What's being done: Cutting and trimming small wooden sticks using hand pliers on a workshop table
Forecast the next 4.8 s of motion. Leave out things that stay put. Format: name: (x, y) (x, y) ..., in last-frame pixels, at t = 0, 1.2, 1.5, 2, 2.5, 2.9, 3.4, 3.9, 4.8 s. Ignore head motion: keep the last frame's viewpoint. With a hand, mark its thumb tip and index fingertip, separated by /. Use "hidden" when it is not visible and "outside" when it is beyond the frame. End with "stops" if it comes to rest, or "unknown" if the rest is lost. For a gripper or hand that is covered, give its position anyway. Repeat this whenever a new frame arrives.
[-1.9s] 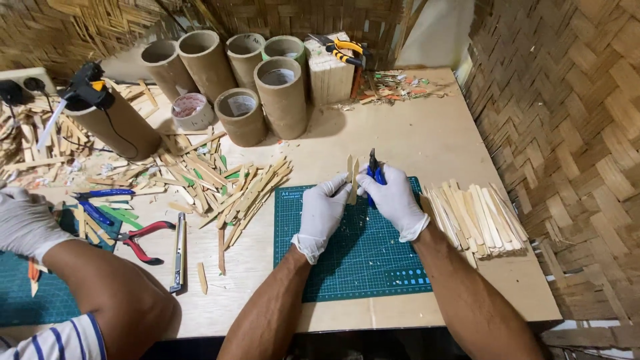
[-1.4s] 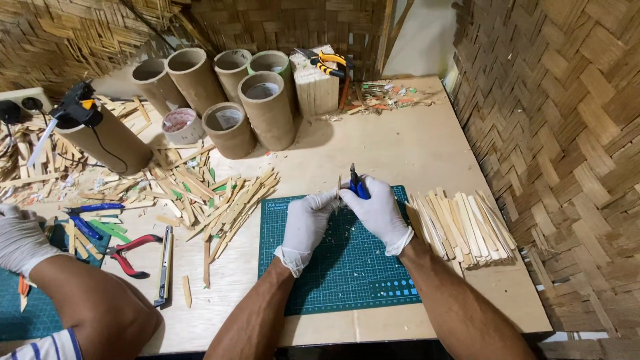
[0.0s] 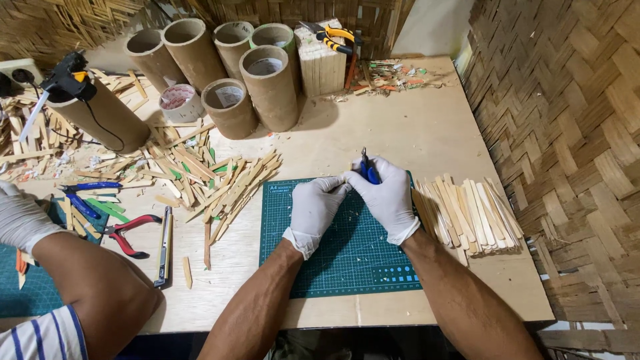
blue-handled cutting pliers: (368, 168) (379, 167) (383, 166) (388, 167) (381, 173) (380, 172) (365, 179) (358, 186) (355, 190)
pair of pointed wooden sticks: (347, 181) (358, 183) (362, 188) (365, 195) (362, 192) (361, 193) (341, 177) stops
left hand: (348, 186)/(348, 179) (355, 185)/(364, 195) (359, 190)/(366, 202) (361, 186)/(373, 203) (365, 190)/(371, 205) (360, 187)/(371, 200) (338, 175)/(345, 187) (336, 178)/(347, 172) (337, 180)/(350, 180)
right hand: (344, 174)/(352, 168) (354, 179)/(361, 172) (363, 174)/(363, 171) (364, 182)/(366, 181) (355, 189)/(360, 188) (355, 188)/(358, 187) (340, 185)/(345, 193) (351, 185)/(354, 199) (353, 187)/(358, 205)

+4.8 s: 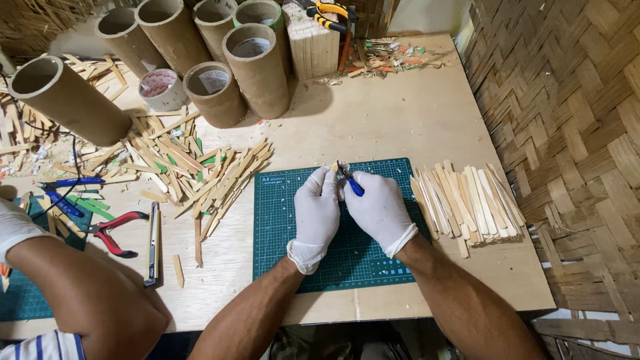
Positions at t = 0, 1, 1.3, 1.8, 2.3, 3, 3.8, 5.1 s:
blue-handled cutting pliers: (351, 181) (347, 180) (348, 178) (388, 166) (366, 172) (360, 179) (356, 178) (382, 157)
pair of pointed wooden sticks: (334, 169) (331, 171) (331, 169) (327, 172) (328, 166) (339, 170) (338, 169) (346, 174)
left hand: (332, 171)/(345, 170) (328, 173)/(342, 175) (330, 171)/(343, 181) (322, 165)/(344, 164) (334, 167)/(339, 165) (346, 176)/(345, 170) (343, 174)/(342, 167) (343, 170)/(353, 178)
right hand: (348, 178)/(354, 197) (344, 181)/(354, 195) (342, 178)/(355, 196) (377, 148)/(363, 164) (353, 169)/(359, 182) (355, 178)/(346, 168) (351, 176)/(355, 183) (353, 161)/(357, 150)

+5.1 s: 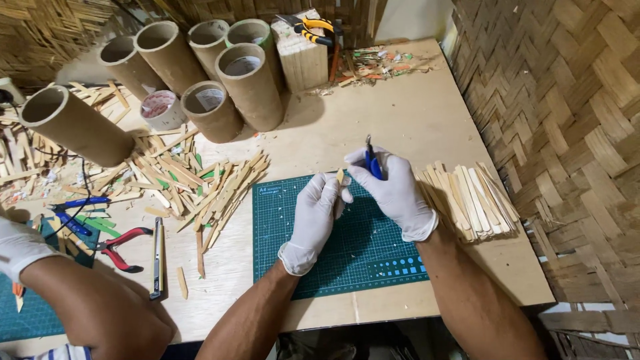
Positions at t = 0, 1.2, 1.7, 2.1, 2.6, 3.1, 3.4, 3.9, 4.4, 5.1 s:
blue-handled cutting pliers: (372, 161) (349, 185) (348, 187) (375, 164) (366, 168) (366, 165) (364, 174) (370, 174) (381, 164) (408, 147)
pair of pointed wooden sticks: (339, 180) (324, 171) (326, 172) (315, 168) (345, 181) (342, 179) (346, 182) (352, 186) (356, 182) (360, 166)
left hand: (336, 176)/(346, 183) (322, 174)/(333, 167) (324, 175)/(335, 171) (313, 169)/(327, 165) (337, 181)/(352, 187) (335, 181)/(349, 186) (340, 183)/(353, 189) (357, 197)/(357, 179) (356, 197)/(357, 192) (346, 187)/(341, 169)
right hand: (345, 167)/(348, 156) (336, 188)/(341, 194) (339, 191)/(341, 196) (353, 161)/(354, 180) (349, 173)/(347, 170) (347, 172)/(347, 169) (343, 178)/(344, 179) (357, 171)/(359, 167) (361, 166)/(365, 168) (383, 144)/(390, 145)

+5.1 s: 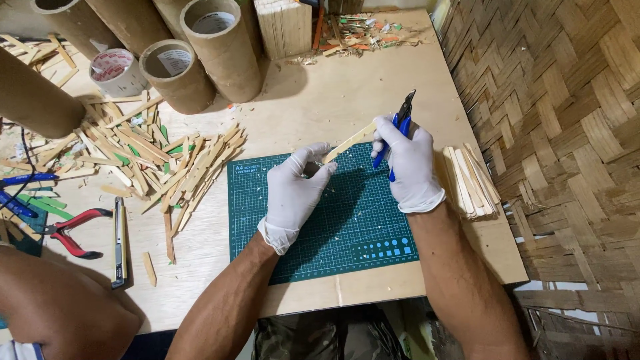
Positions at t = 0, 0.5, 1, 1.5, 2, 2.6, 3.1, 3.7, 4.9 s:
blue-handled cutting pliers: (399, 125) (397, 125) (380, 130) (367, 136) (357, 148) (347, 155) (344, 163) (341, 165) (342, 168)
pair of pointed wooden sticks: (347, 144) (348, 145) (341, 150) (336, 152) (294, 126) (310, 128) (321, 133) (324, 137) (326, 140)
left hand: (331, 167)/(326, 148) (333, 166)/(328, 152) (334, 161)/(332, 152) (332, 160)/(334, 160) (295, 137)/(295, 143) (303, 141)/(311, 139) (313, 146)/(321, 141) (320, 150)/(323, 144) (320, 153)/(324, 154)
right hand: (372, 121)/(379, 123) (371, 121)/(377, 122) (356, 130)/(361, 134) (345, 138)/(349, 142) (343, 145)/(331, 141) (330, 161)/(333, 151) (328, 166)/(329, 171) (325, 163)/(329, 172) (333, 164)/(349, 188)

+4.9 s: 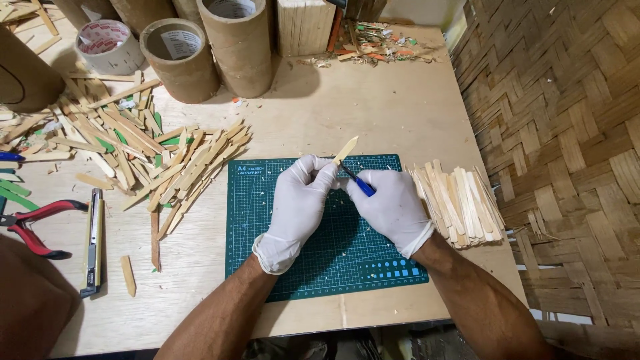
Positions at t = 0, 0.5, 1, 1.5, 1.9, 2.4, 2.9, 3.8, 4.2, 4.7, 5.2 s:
blue-handled cutting pliers: (360, 183) (356, 180) (375, 187) (376, 190) (376, 189) (371, 190) (396, 151) (410, 144) (416, 142) (405, 149) (358, 186)
pair of pointed wooden sticks: (344, 152) (340, 150) (349, 167) (352, 175) (351, 174) (350, 174) (352, 163) (366, 172) (367, 171) (344, 135) (344, 136)
left hand: (337, 165)/(340, 166) (332, 163)/(336, 164) (338, 175)/(343, 172) (340, 180)/(343, 174) (337, 179)/(340, 177) (333, 179)/(338, 180) (344, 176)/(346, 173) (353, 192)/(354, 183) (349, 188)/(350, 185) (336, 168)/(337, 171) (333, 171)/(335, 173)
right hand: (349, 178)/(366, 205) (341, 183)/(345, 188) (361, 199)/(358, 176) (364, 198)/(361, 185) (359, 194)/(364, 193) (359, 195)/(370, 204) (367, 163)/(369, 162) (383, 161)/(392, 165) (388, 154)/(396, 158) (378, 152)/(373, 160) (345, 193)/(345, 175)

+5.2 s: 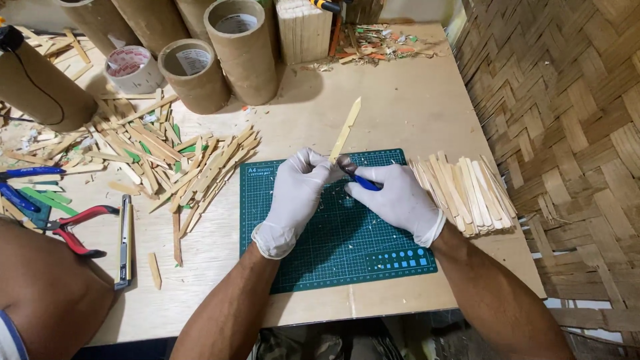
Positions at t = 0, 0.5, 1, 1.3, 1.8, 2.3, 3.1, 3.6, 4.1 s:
pair of pointed wooden sticks: (344, 133) (348, 137) (346, 139) (346, 139) (346, 139) (352, 153) (356, 164) stops
left hand: (336, 167)/(338, 169) (335, 170)/(336, 171) (331, 173)/(331, 175) (330, 172)/(328, 176) (331, 169)/(330, 172) (339, 172)/(339, 179) (335, 188)/(333, 192) (337, 185)/(335, 191) (336, 184)/(340, 192)
right hand: (348, 187)/(348, 171) (349, 183)/(351, 180) (348, 179)/(363, 199) (349, 179)/(362, 199) (352, 186)/(350, 177) (357, 191)/(353, 171) (358, 196)/(357, 180) (356, 190)/(362, 190) (360, 195)/(363, 193)

